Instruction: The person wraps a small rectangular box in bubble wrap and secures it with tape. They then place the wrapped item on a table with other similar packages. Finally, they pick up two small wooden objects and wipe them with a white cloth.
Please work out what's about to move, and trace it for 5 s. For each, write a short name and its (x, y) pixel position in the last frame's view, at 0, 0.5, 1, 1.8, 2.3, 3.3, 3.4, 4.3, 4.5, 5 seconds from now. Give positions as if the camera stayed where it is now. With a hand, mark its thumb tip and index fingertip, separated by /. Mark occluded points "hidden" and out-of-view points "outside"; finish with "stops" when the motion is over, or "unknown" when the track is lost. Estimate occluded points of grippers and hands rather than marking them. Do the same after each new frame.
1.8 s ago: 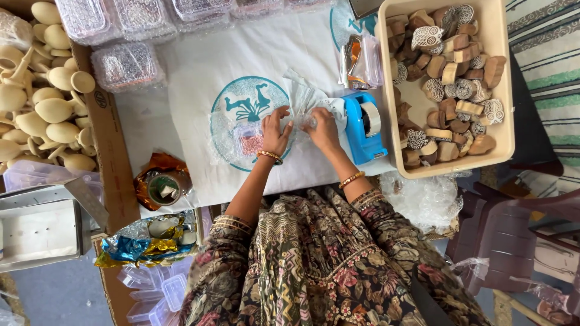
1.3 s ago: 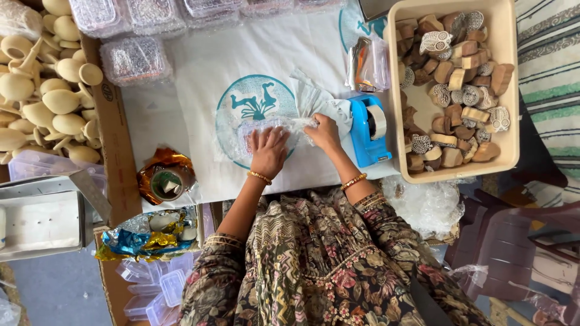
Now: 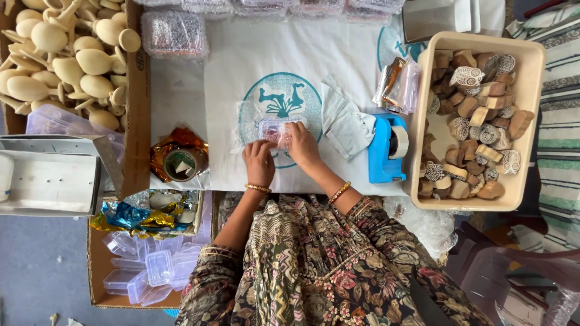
sheet of bubble wrap: (267, 130) (271, 136) (273, 138) (267, 136) (266, 136) (268, 134) (265, 134) (270, 132) (277, 132) (281, 130)
left hand: (268, 152)/(274, 145) (260, 118)/(267, 101) (264, 121)/(266, 122) (250, 140)/(233, 130) (248, 130)/(240, 119) (265, 143)/(247, 149) (265, 140)/(250, 144) (261, 127)/(259, 118) (273, 131)/(275, 118) (288, 135)/(280, 116)
right hand: (290, 142)/(286, 124) (290, 135)/(269, 121) (287, 137)/(266, 130) (290, 135)/(266, 130) (291, 138)/(263, 134) (292, 137)/(265, 134) (288, 137)/(265, 133) (285, 138)/(268, 135) (281, 139)/(273, 132) (289, 131)/(285, 120)

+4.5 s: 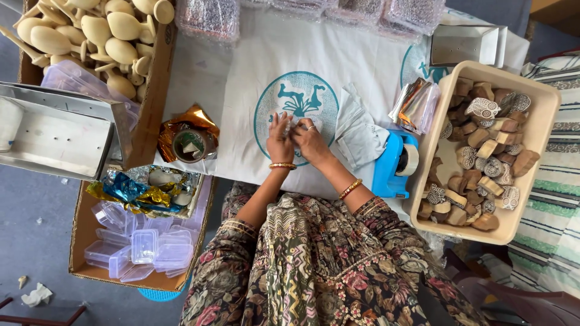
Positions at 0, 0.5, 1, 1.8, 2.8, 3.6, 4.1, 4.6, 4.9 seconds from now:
left hand: (285, 130)/(290, 117) (301, 136)/(295, 116) (305, 138)/(297, 116) (281, 143)/(284, 119) (293, 140)/(298, 132) (296, 140)/(297, 123) (290, 127)/(297, 115) (290, 141)/(294, 125) (290, 141)/(296, 122)
right hand: (293, 140)/(286, 131) (303, 133)/(301, 121) (319, 136)/(320, 113) (296, 157)/(295, 131) (300, 153)/(301, 125) (298, 154)/(300, 125) (300, 154)/(300, 125) (308, 147)/(310, 124) (305, 144)/(307, 125)

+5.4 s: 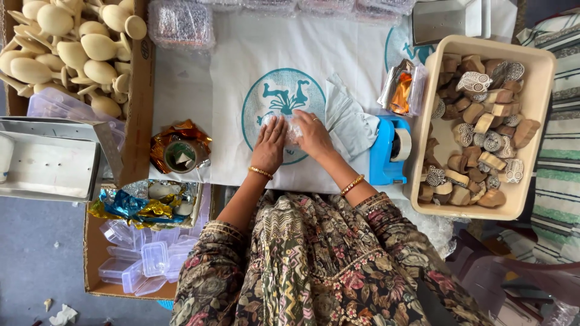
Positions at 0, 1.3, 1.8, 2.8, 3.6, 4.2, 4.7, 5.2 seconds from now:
small clear plastic box with reddish contents: (284, 131) (285, 131) (290, 131) (288, 131) (287, 131) (288, 128) (289, 123) (297, 119)
sheet of bubble wrap: (285, 129) (285, 129) (290, 129) (288, 129) (287, 129) (288, 127) (289, 123) (297, 118)
left hand: (279, 140)/(285, 121) (280, 140)/(285, 120) (281, 141)/(285, 122) (292, 150)/(287, 121) (271, 144)/(285, 127) (276, 135)/(280, 114) (283, 135)/(286, 117) (291, 152)/(290, 130)
right hand: (296, 141)/(292, 119) (297, 136)/(291, 115) (297, 136)/(300, 115) (297, 135)/(298, 118) (298, 151)/(291, 127) (302, 137)/(296, 118) (304, 130)/(297, 114) (302, 149)/(296, 131)

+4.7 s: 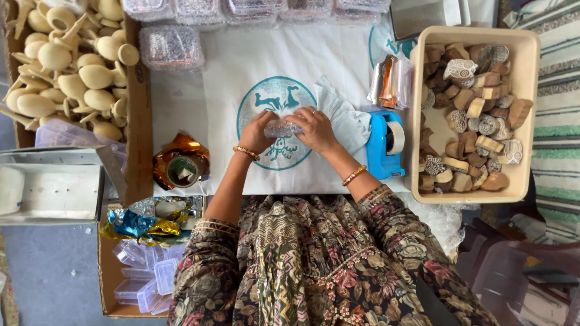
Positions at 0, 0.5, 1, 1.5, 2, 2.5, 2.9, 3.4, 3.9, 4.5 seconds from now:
left hand: (278, 139)/(278, 122) (288, 156)/(285, 135) (294, 155)/(290, 128) stops
right hand: (297, 133)/(287, 118) (298, 152)/(289, 135) (378, 167)/(377, 162) (386, 167)/(389, 168) (389, 172)/(389, 171) (402, 167)/(405, 162) (387, 162)/(393, 169) (390, 152)/(385, 165) (383, 166)/(388, 167) (391, 168)/(402, 157)

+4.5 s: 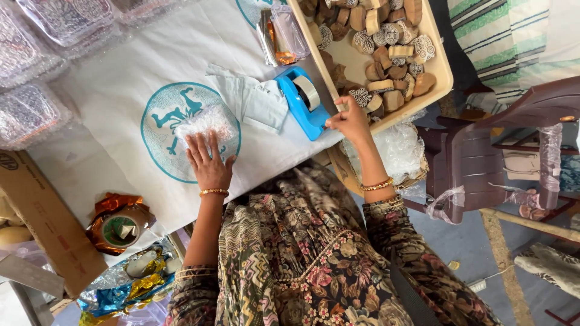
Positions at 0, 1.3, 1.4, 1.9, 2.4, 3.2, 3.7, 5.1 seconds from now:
small clear plastic box with reddish contents: (206, 127) (201, 133) (203, 134) (195, 137) stops
sheet of bubble wrap: (206, 126) (201, 132) (203, 133) (195, 136) stops
strip of clear tape: (325, 120) (321, 149) (302, 153) (208, 129) (205, 117) (203, 127) hidden hidden
left hand: (235, 156)/(211, 131) (239, 158)/(214, 132) (241, 157)/(214, 132) (242, 156)/(215, 130) (243, 154)/(217, 130) (236, 156)/(220, 131) (201, 156)/(199, 131) (214, 130)/(201, 136)
right hand: (329, 121)/(335, 104) (322, 157)/(322, 147) (304, 155)/(303, 149) (214, 128)/(211, 129) (211, 123)/(204, 115) (228, 130)/(207, 125) (240, 137)/(211, 124) (215, 145)/(193, 115)

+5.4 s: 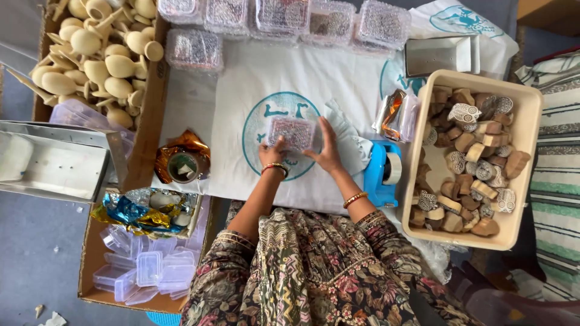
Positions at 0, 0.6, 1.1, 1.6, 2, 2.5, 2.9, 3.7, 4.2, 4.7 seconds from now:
small clear plastic box with reddish contents: (292, 134) (251, 97) (208, 57) (208, 54) (200, 54) stops
sheet of bubble wrap: (292, 134) (251, 97) (208, 57) (208, 54) (200, 54) stops
left hand: (281, 137)/(272, 139) (239, 105)/(234, 107) (190, 60)/(193, 68) (191, 56)/(186, 68) (229, 56)/(213, 37) (251, 34)/outside (249, 38)/outside (245, 23)/outside (287, 42)/outside (276, 36)/outside
right hand: (301, 151)/(321, 118) (315, 160)/(322, 134) (313, 162)/(316, 138) (311, 163)/(315, 139) (313, 161)/(318, 138) (314, 162)/(318, 138) (314, 164)/(319, 140) (317, 162)/(322, 140) (316, 175)/(325, 143) (318, 175)/(328, 144)

